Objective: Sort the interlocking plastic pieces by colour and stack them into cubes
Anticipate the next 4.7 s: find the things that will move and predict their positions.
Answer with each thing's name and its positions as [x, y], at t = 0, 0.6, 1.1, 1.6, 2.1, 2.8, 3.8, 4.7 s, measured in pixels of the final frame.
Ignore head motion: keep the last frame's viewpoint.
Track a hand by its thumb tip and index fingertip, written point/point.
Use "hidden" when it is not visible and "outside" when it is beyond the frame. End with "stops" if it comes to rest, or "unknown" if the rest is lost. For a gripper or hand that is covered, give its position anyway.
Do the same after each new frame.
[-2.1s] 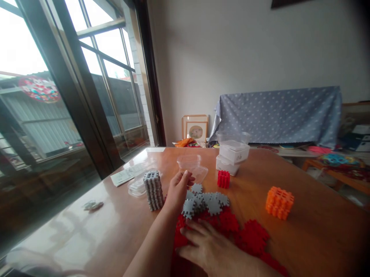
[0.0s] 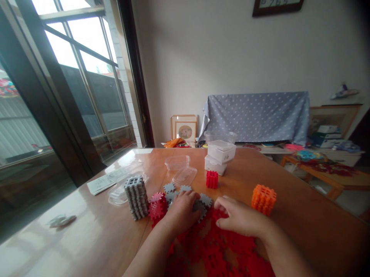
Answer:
red interlocking piece with window holes: [220, 215] [211, 201] [202, 189] [201, 187] [201, 187] [223, 182] [212, 174] [210, 174]
left hand: [198, 213]/[201, 201] [207, 200]/[203, 199] [200, 194]/[193, 193] [199, 195]/[194, 194] [200, 195]/[195, 194] [198, 191]/[193, 192] [195, 198]/[195, 196] [195, 197]/[196, 195]
right hand: [220, 222]/[217, 213] [215, 188]/[210, 197] [209, 196]/[209, 185] [206, 198]/[207, 186] [207, 197]/[208, 185] [226, 187]/[225, 185] [218, 179]/[217, 175] [216, 179]/[215, 174]

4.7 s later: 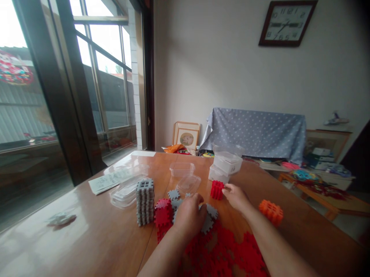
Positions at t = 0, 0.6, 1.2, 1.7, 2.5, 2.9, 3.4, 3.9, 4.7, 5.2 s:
left hand: [204, 207]/[205, 205] [207, 211]/[208, 208] [206, 210]/[207, 208] [205, 210]/[207, 208] [207, 220]/[208, 213] [205, 221]/[209, 211] [208, 211]/[212, 215] [225, 246]/[222, 228] [211, 199]/[215, 201] [209, 197]/[215, 198]
right hand: [223, 190]/[222, 185] [245, 263]/[233, 221] outside/[208, 242] [224, 227]/[216, 215] [219, 223]/[212, 209] [223, 215]/[220, 213] [224, 205]/[220, 208] [228, 206]/[224, 199] [227, 205]/[221, 197] [219, 214]/[218, 196]

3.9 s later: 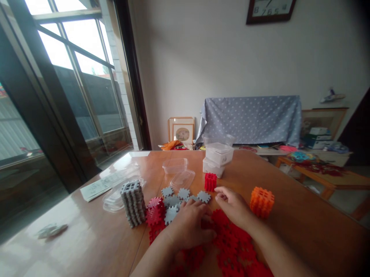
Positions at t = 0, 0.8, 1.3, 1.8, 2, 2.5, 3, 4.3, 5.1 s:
red interlocking piece with window holes: hidden [199, 197] [201, 196] [201, 201] [200, 205] [216, 185] [213, 174] stops
left hand: [214, 238]/[212, 221] [197, 193]/[202, 195] [195, 191]/[202, 192] [197, 197]/[198, 197] [198, 201]/[200, 200] [194, 193]/[194, 195] [190, 190]/[190, 193] [190, 190]/[190, 193] [184, 195]/[185, 190]
right hand: [218, 198]/[214, 191] [215, 197]/[209, 190] [207, 207]/[207, 189] [209, 209]/[206, 188] [209, 215]/[203, 195] [218, 191]/[218, 182] [214, 177]/[217, 171] [214, 181]/[211, 173] [215, 204]/[210, 191]

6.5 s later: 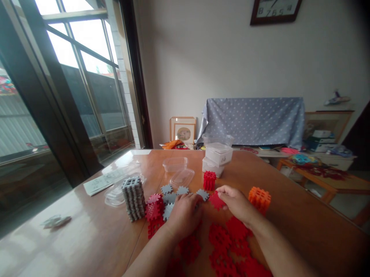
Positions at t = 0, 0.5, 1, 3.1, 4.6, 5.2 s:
left hand: [200, 209]/[203, 206] [202, 212]/[204, 212] [200, 208]/[203, 205] [113, 187]/[132, 190] [152, 180]/[162, 192] [182, 184]/[184, 193]
right hand: [219, 193]/[214, 195] [223, 195]/[223, 197] [223, 196]/[223, 198] [143, 220]/[146, 197] unknown

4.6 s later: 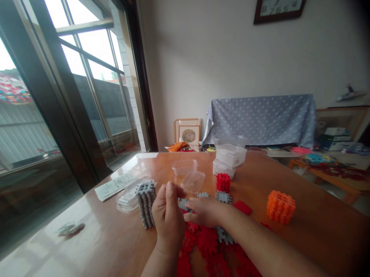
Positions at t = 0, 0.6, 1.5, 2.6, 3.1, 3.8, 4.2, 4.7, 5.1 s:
solid red interlocking piece: hidden hidden hidden hidden hidden [229, 195] [241, 192] [238, 195] [238, 198]
left hand: [172, 185]/[183, 198] [201, 188]/[202, 198] [218, 210]/[220, 209] [219, 226]/[217, 212] [219, 216]/[218, 199] [219, 213]/[216, 194] [220, 219]/[218, 204] [220, 223]/[220, 211] [220, 220]/[220, 209]

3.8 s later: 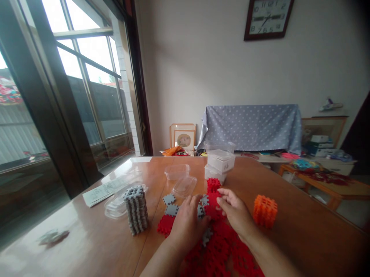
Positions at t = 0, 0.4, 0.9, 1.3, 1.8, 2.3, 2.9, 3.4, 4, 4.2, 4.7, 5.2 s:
solid red interlocking piece: [215, 200] [229, 197] [226, 200] [226, 203] [227, 202] hidden hidden hidden hidden hidden hidden hidden
solid red interlocking piece: hidden [212, 213] [212, 213] [212, 213] [214, 215] [214, 213] [209, 208] [223, 199] [227, 204] stops
left hand: [205, 218]/[204, 199] [206, 224]/[205, 209] [207, 228]/[207, 216] [206, 224]/[208, 214] [209, 230]/[211, 219] [204, 216]/[205, 207] [206, 209]/[202, 204] [201, 200]/[198, 200] [201, 201]/[197, 204] stops
right hand: [219, 198]/[217, 192] [232, 199]/[230, 189] [230, 201]/[228, 192] [230, 205]/[229, 202] [220, 223]/[209, 208] [217, 220]/[209, 206] [214, 218]/[209, 195] [223, 203]/[222, 190] [229, 207]/[226, 199] [229, 207]/[226, 200] [223, 211]/[221, 208] [219, 217]/[225, 216]

